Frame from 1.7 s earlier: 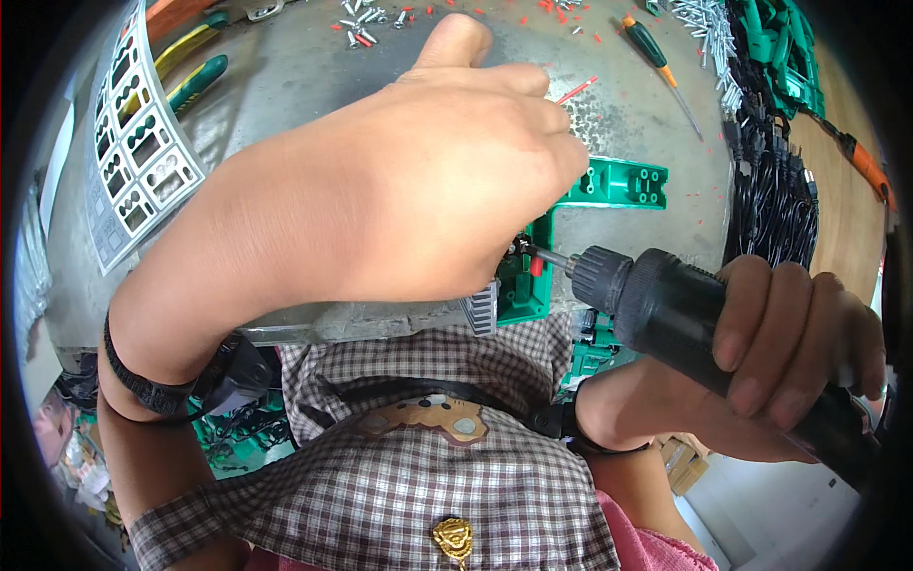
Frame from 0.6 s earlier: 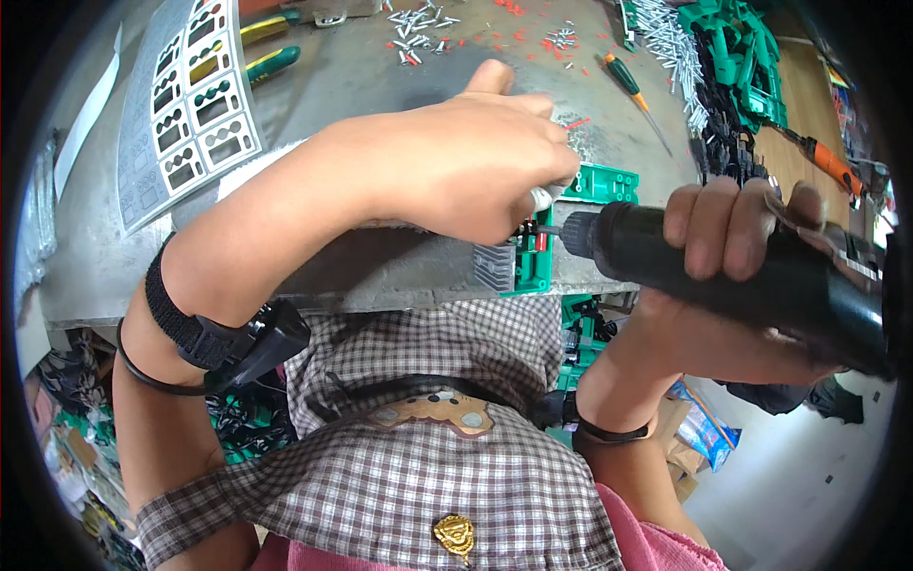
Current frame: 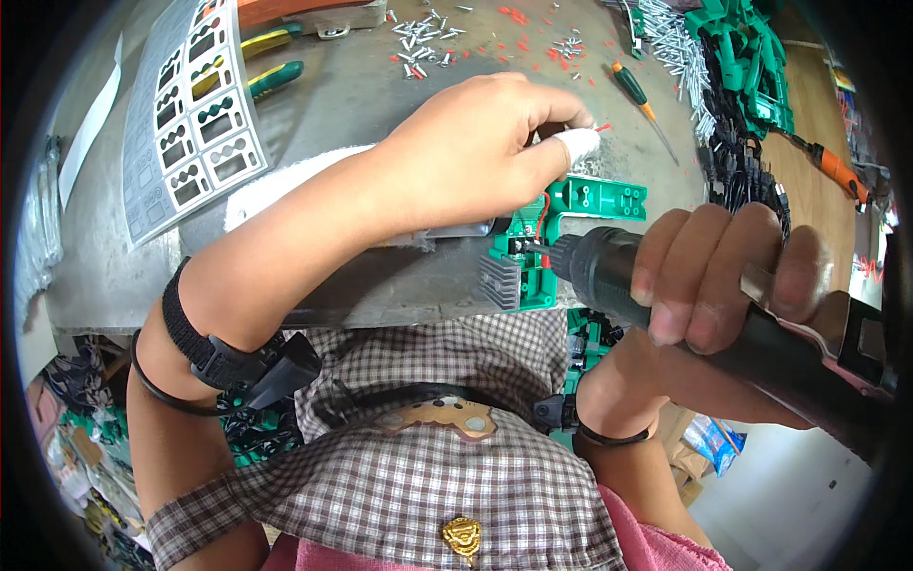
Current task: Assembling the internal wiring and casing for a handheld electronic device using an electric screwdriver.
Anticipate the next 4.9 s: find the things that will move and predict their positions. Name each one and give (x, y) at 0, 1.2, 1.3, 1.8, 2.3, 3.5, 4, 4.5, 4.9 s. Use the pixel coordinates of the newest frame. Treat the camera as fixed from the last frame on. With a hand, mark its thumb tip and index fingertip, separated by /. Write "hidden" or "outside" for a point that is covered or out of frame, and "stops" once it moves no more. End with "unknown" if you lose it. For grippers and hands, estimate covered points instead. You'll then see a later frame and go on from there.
dark electric screwdriver: (720, 321) (783, 263) (728, 228) (689, 242) stops
green device body with metal heating plate: (516, 226) (516, 226) (516, 226) (516, 226) (516, 226) (516, 226) (516, 226) (537, 242) (529, 269)
bundled black power cord: hidden hidden hidden hidden (701, 142) (683, 92) (665, 100) stops
left hand: (577, 150)/(578, 131) (517, 127)/(530, 119) (516, 124)/(528, 120) (510, 107)/(524, 104) (686, 400)/(679, 283) (576, 120)/(595, 92) (536, 157)/(596, 136) (510, 201)/(558, 175) (501, 226)/(550, 191)
right hand: (846, 409)/(805, 271) (841, 281)/(779, 182) (764, 220)/(707, 187) (747, 236)/(746, 241) (786, 130)/(749, 131) (618, 129)/(573, 126) (585, 68)/(547, 57) (583, 230)/(564, 214) (591, 214)/(555, 256)

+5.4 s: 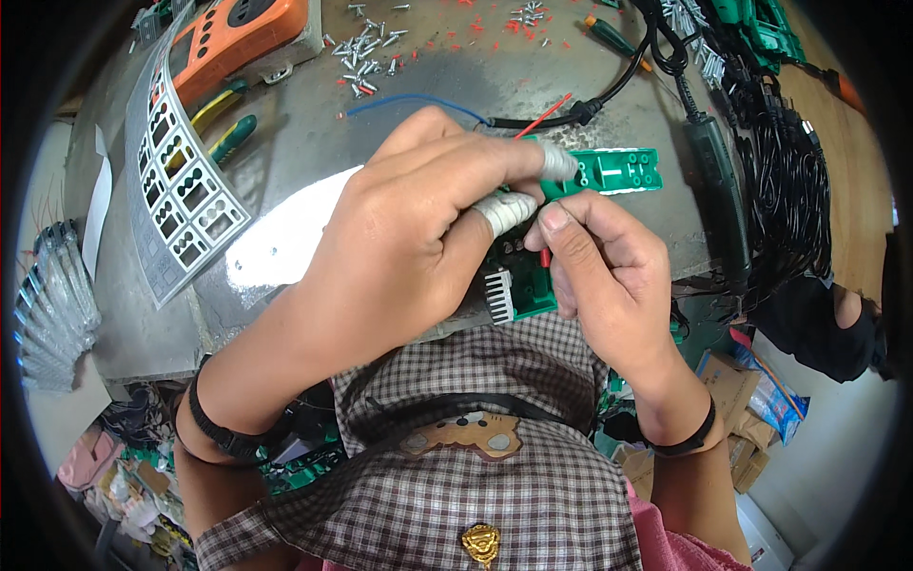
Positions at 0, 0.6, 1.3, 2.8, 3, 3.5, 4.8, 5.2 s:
dark electric screwdriver: (718, 191) (723, 182) (773, 315) (811, 252) (729, 168) (728, 205) stops
green device body with metal heating plate: (514, 254) (536, 258) (535, 241) (482, 193) (473, 199) stops
left hand: (494, 218)/(550, 167) (487, 199)/(603, 156) (486, 188)/(550, 148) (457, 229)/(496, 91) (385, 281)/(342, 141) (413, 153)/(428, 92) (466, 119)/(476, 94) (478, 122)/(481, 93)
right hand: (547, 217)/(533, 236) (745, 196)/(736, 187) (879, 304)/(877, 206) (839, 228)/(814, 152) (720, 217)/(746, 177) (578, 166)/(581, 140) (533, 135)/(533, 125) (499, 149)/(509, 139)

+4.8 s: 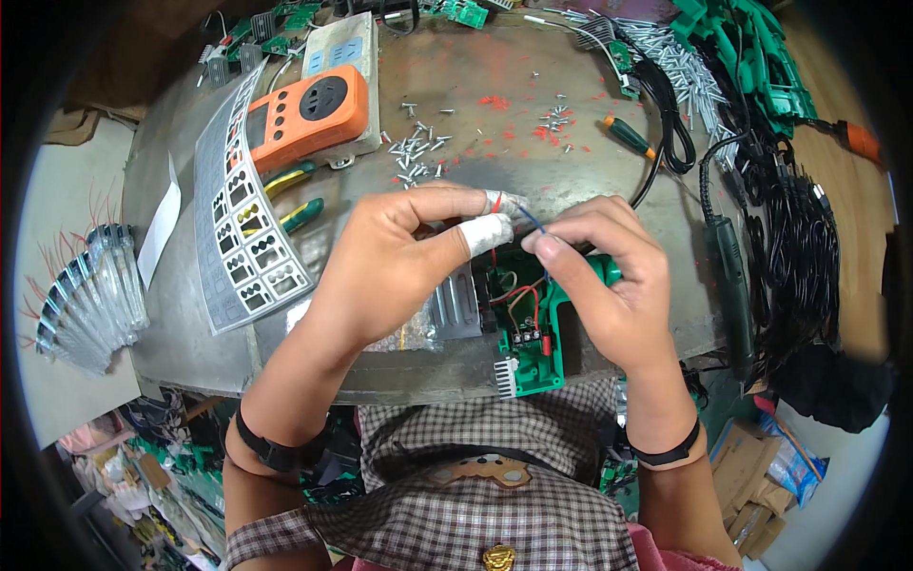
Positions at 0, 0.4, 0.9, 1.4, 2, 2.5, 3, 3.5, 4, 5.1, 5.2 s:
dark electric screwdriver: (732, 288) (732, 288) (732, 288) (732, 288) (732, 288) (732, 288) (732, 288) (732, 288) (732, 288) (636, 382) (622, 382)
green device body with metal heating plate: (494, 294) (494, 294) (494, 294) (541, 352) (543, 351) (539, 351) (537, 351) (539, 348) (524, 330) (541, 339) (538, 339)
bundled black power cord: (671, 140) (661, 139) (654, 133) (657, 156) (659, 164) (661, 166) (662, 168) (663, 166) (654, 173) (653, 156) (650, 157)
left hand: (494, 232)/(504, 208) (504, 232)/(509, 204) (496, 243)/(515, 223) (491, 319)/(524, 299) (486, 331)/(531, 310) (494, 316)/(514, 310) (492, 323)/(527, 305) (496, 326)/(536, 309) (481, 310)/(556, 282) (514, 288)/(531, 274) (511, 296)/(521, 279)
right hand: (546, 247)/(547, 237) (521, 253)/(530, 244) (600, 229)/(597, 182) (569, 306)/(554, 335) (567, 310)/(571, 304) (567, 324)/(567, 316) (561, 335)/(565, 314) (561, 325)/(569, 312) (570, 324)/(571, 303) (788, 510)/(829, 307) (780, 515)/(806, 319)

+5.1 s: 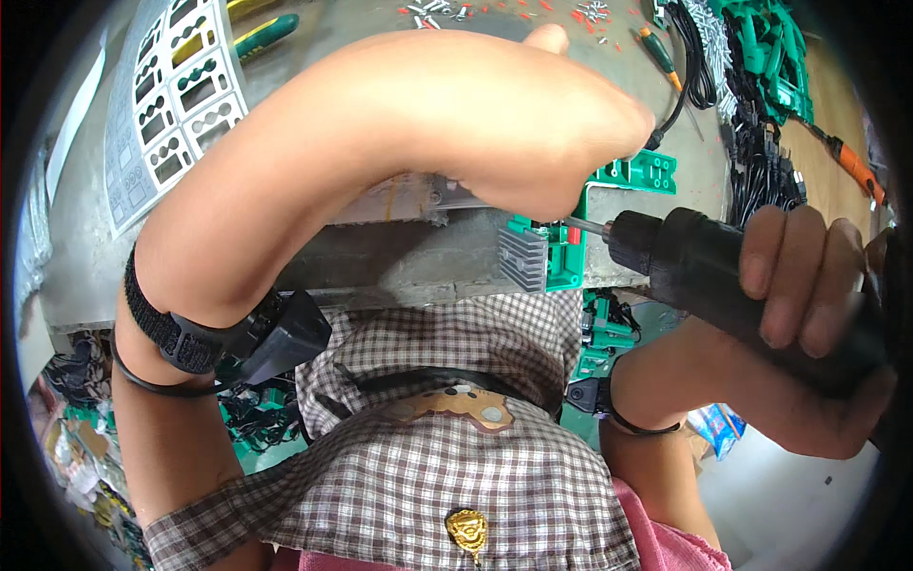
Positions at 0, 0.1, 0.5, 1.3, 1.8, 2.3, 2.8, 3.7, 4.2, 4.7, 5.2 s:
dark electric screwdriver: (735, 283) (724, 279) (745, 307) (719, 204) (720, 209) stops
green device body with metal heating plate: (549, 233) (549, 232) (544, 233) (483, 166) (508, 166) (527, 155) (502, 157) (516, 160) (536, 192) (518, 171) (493, 155)
bundled black power cord: (696, 79) (698, 78) (698, 80) (710, 103) stops
left hand: (536, 162)/(556, 151) (536, 168)/(547, 153) (554, 180)/(578, 167) (404, 245)/(442, 78) (545, 76)/(557, 71) (568, 27)/(531, 49) (519, 47)/(527, 43) (520, 108)/(544, 69) (549, 161)/(555, 94) (517, 172)/(531, 101) (432, 258)/(472, 177)

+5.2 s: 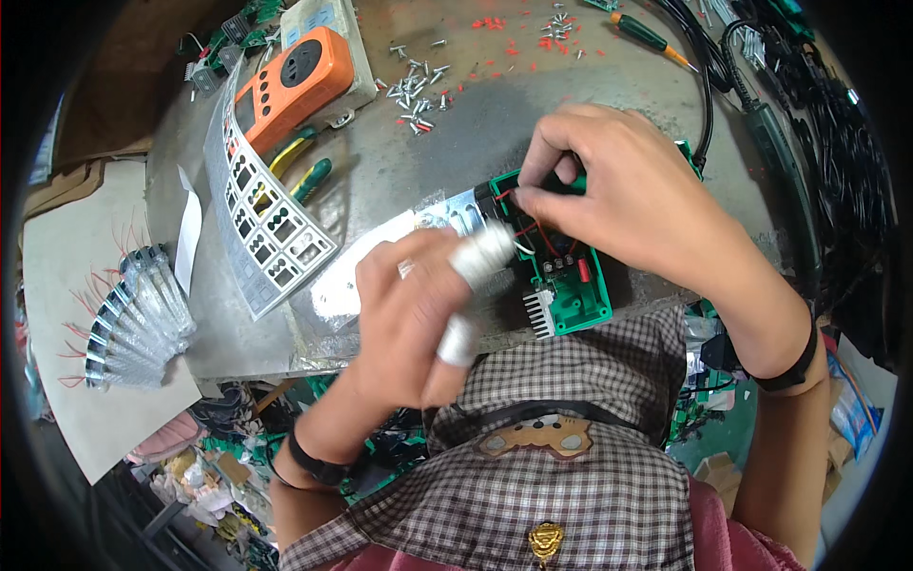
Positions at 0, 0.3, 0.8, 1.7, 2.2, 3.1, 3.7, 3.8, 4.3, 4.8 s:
green device body with metal heating plate: (499, 226) (501, 228) (498, 229) (488, 235) (530, 240) (525, 235) (535, 244) (526, 242) (542, 230) (539, 235)
left hand: (472, 319)/(484, 251) (459, 309)/(441, 222) (479, 288)/(450, 203) (476, 283)/(444, 186) (538, 258)/(582, 179) (504, 231)/(540, 196) (525, 239)/(563, 207) (517, 241)/(550, 207) (518, 229)/(561, 185) (513, 239)/(562, 192)
right hand: (537, 198)/(551, 179) (544, 206)/(547, 183) (575, 240)/(562, 199) (537, 242)/(536, 226) (721, 180)/(712, 145) unknown

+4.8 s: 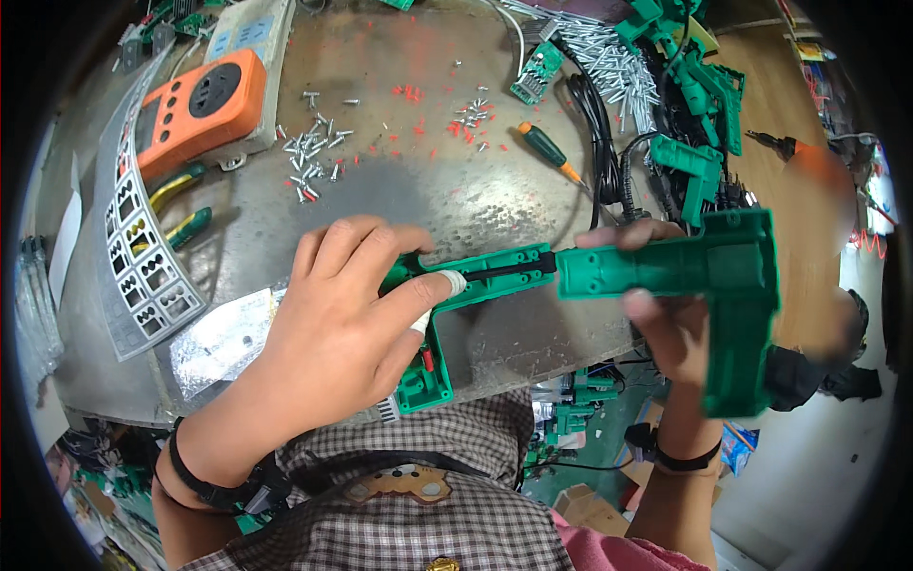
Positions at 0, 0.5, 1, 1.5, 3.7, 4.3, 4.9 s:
green device body with metal heating plate: (411, 325) (392, 331) (374, 312) (275, 318) (350, 309) stops
green plastic casing half: (706, 278) (554, 313) (432, 302) hidden (416, 305) stops
handful of small silver screws: hidden hidden hidden hidden (445, 402) (506, 407) (490, 423)
left hand: (383, 321)/(438, 285) (356, 282)/(394, 250) (385, 415)/(423, 338) (588, 366)/(657, 203) (384, 423)/(421, 410) (319, 199)/(332, 152) (321, 184)/(340, 149)
right hand: (625, 287)/(622, 239) (556, 302)/(532, 236) (491, 250)/(499, 256) (478, 268)/(457, 201) (458, 413)/(454, 390) (444, 423)/(451, 401) (460, 417)/(453, 404)

